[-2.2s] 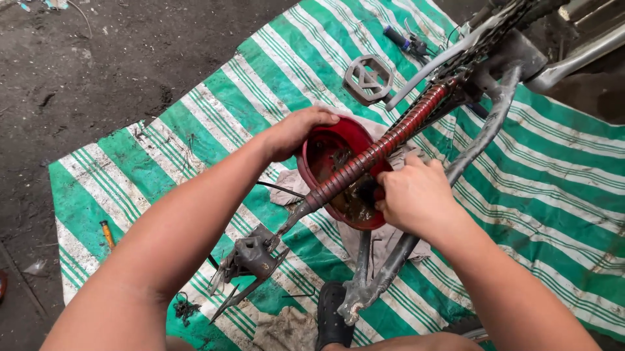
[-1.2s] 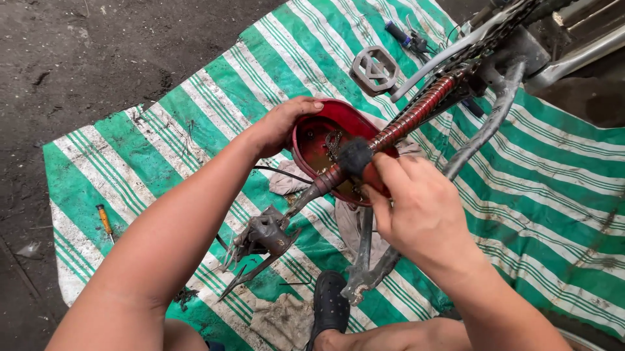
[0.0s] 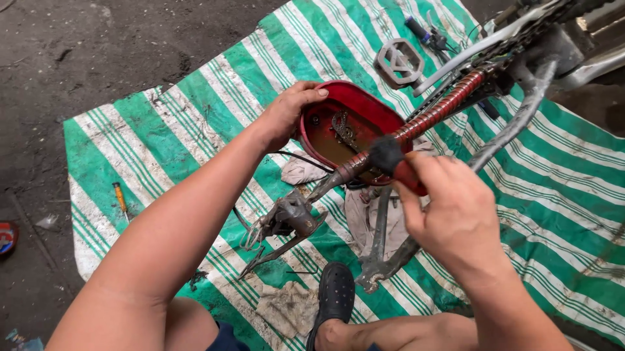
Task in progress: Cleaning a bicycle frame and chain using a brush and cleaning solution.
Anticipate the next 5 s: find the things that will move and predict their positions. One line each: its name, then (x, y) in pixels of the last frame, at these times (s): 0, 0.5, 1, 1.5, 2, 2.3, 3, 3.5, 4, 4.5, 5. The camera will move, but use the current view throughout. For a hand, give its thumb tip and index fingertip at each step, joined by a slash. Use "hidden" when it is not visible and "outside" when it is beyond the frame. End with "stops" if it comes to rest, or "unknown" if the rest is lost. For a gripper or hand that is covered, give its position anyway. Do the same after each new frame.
red oval plastic tub: (350, 132) (356, 129) (275, 98) (291, 176) (302, 200) (297, 203) (293, 229) (285, 222) (309, 203) (317, 199) (322, 197)
red-handled black bristle brush: (398, 165) (341, 183) (428, 170) (436, 164) (368, 176) (339, 193) (310, 227) (305, 220) (399, 166) (364, 177) (375, 184)
left hand: (328, 89)/(328, 90) (328, 89)/(327, 87) (236, 76)/(242, 76) (255, 158)/(268, 151) (266, 186)/(259, 172) (269, 188)/(263, 175) (259, 221)/(258, 195) (252, 214)/(249, 192) (266, 192)/(264, 176) (270, 186)/(271, 174) (275, 189)/(279, 177)
right hand: (400, 183)/(408, 161) (346, 206)/(349, 184) (429, 189)/(437, 158) (438, 182)/(453, 154) (370, 197)/(379, 184) (334, 211)/(348, 196) (316, 241)/(323, 232) (308, 235)/(313, 229) (395, 181)/(415, 165) (361, 197)/(375, 179) (371, 199)/(381, 185)

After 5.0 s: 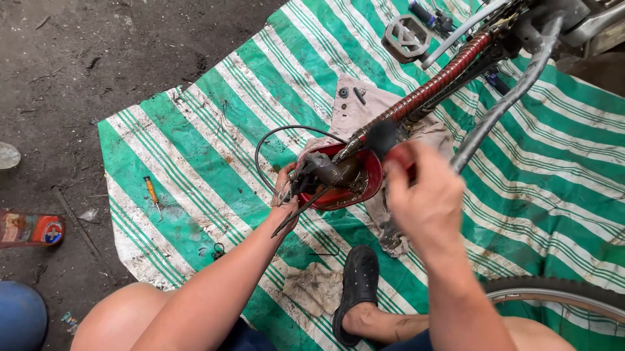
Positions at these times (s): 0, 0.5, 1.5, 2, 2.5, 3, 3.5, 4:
red-handled black bristle brush: (393, 148) (428, 121) (429, 117) (405, 140) (390, 137) (393, 127) (377, 107) (366, 107)
left hand: (295, 173)/(298, 162) (294, 169)/(291, 159) (296, 179)/(296, 167) (315, 163)/(314, 153) (318, 153)/(317, 144) (308, 158)/(308, 153) (312, 164)/(312, 152) (319, 156)/(316, 143)
right hand: (390, 163)/(399, 149) (424, 138)/(438, 119) (421, 134)/(438, 114) (399, 158)/(412, 139) (384, 156)/(399, 134) (402, 137)/(395, 113) (398, 91)/(371, 104) (363, 98)/(353, 105)

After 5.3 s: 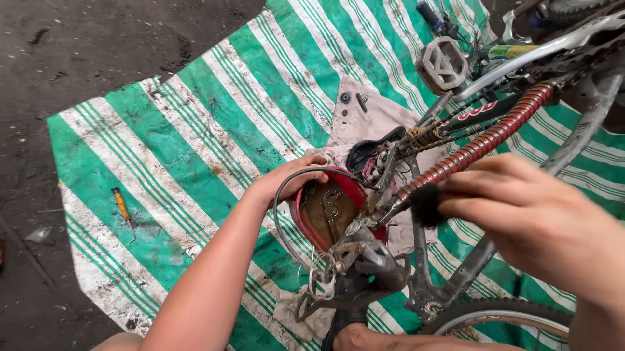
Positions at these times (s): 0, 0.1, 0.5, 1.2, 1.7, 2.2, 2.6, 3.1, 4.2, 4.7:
red oval plastic tub: (334, 210) (331, 202) (325, 187) (328, 210) (336, 217) (338, 217) (332, 225) (313, 229) (324, 142) (369, 137)
red-handled black bristle brush: (435, 203) (417, 202) (436, 187) (429, 210) (413, 218) (399, 219) (365, 268) (342, 253) (447, 162) (444, 147)
left hand: (328, 176)/(330, 163) (327, 159)/(327, 155) (306, 148)/(312, 148) (317, 174)/(321, 176) (334, 188)/(331, 169) (331, 191)/(328, 171) (321, 184)/(326, 183) (309, 189)/(316, 184) (289, 112)/(290, 106) (341, 103)/(329, 97)
right hand: (478, 204)/(445, 204) (467, 203)/(414, 202) (478, 175)/(437, 178) (438, 225)/(444, 205) (418, 233)/(426, 223) (405, 233)/(412, 224) (384, 291)/(378, 260) (341, 271)/(344, 265) (453, 156)/(440, 148) (452, 147)/(436, 129)

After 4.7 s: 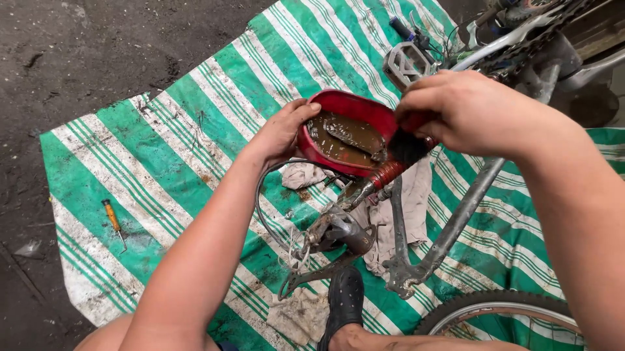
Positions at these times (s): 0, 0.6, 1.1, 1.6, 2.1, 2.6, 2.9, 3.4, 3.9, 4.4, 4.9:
red oval plastic tub: (347, 134) (373, 144) (388, 152) (394, 143) (401, 141) (410, 133) (411, 128) (414, 121) (412, 122) (414, 120) (422, 114)
red-handled black bristle brush: (411, 135) (416, 119) (424, 104) (440, 113) (457, 113) (466, 102) (473, 91) (475, 111) (462, 100) (510, 135) (490, 122)
left hand: (317, 102)/(309, 101) (354, 101)/(361, 109) (384, 99)/(382, 110) (383, 90)/(385, 100) (389, 89)/(388, 101) (398, 77)/(399, 94) (402, 74)/(400, 88) (402, 67)/(401, 80) (403, 70)/(404, 85) (403, 69)/(408, 77) (411, 63)/(409, 76)
right hand: (417, 133)/(403, 118) (420, 119)/(409, 105) (434, 104)/(417, 98) (447, 115)/(429, 102) (466, 111)/(454, 107) (473, 99)/(463, 97) (486, 93)/(468, 81) (489, 111)/(475, 104) (468, 104)/(464, 79) (515, 128)/(529, 115) (512, 113)/(505, 128)

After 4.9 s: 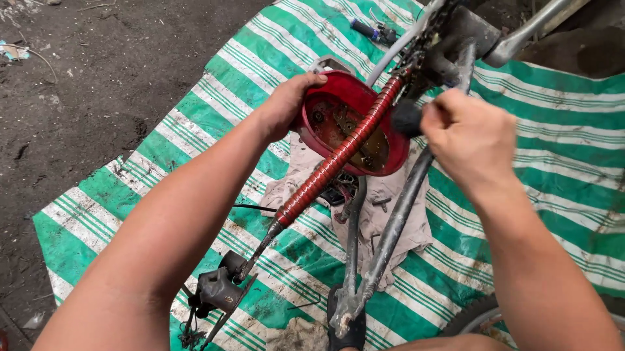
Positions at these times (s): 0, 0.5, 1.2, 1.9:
red-handled black bristle brush: (415, 119) (366, 85) (389, 76) hidden
left hand: (322, 77)/(331, 88) (324, 74)/(329, 82) (328, 63)/(340, 71) (335, 63)/(345, 73)
right hand: (433, 106)/(434, 122) (345, 70)/(362, 61) (380, 40)/(400, 41) unknown

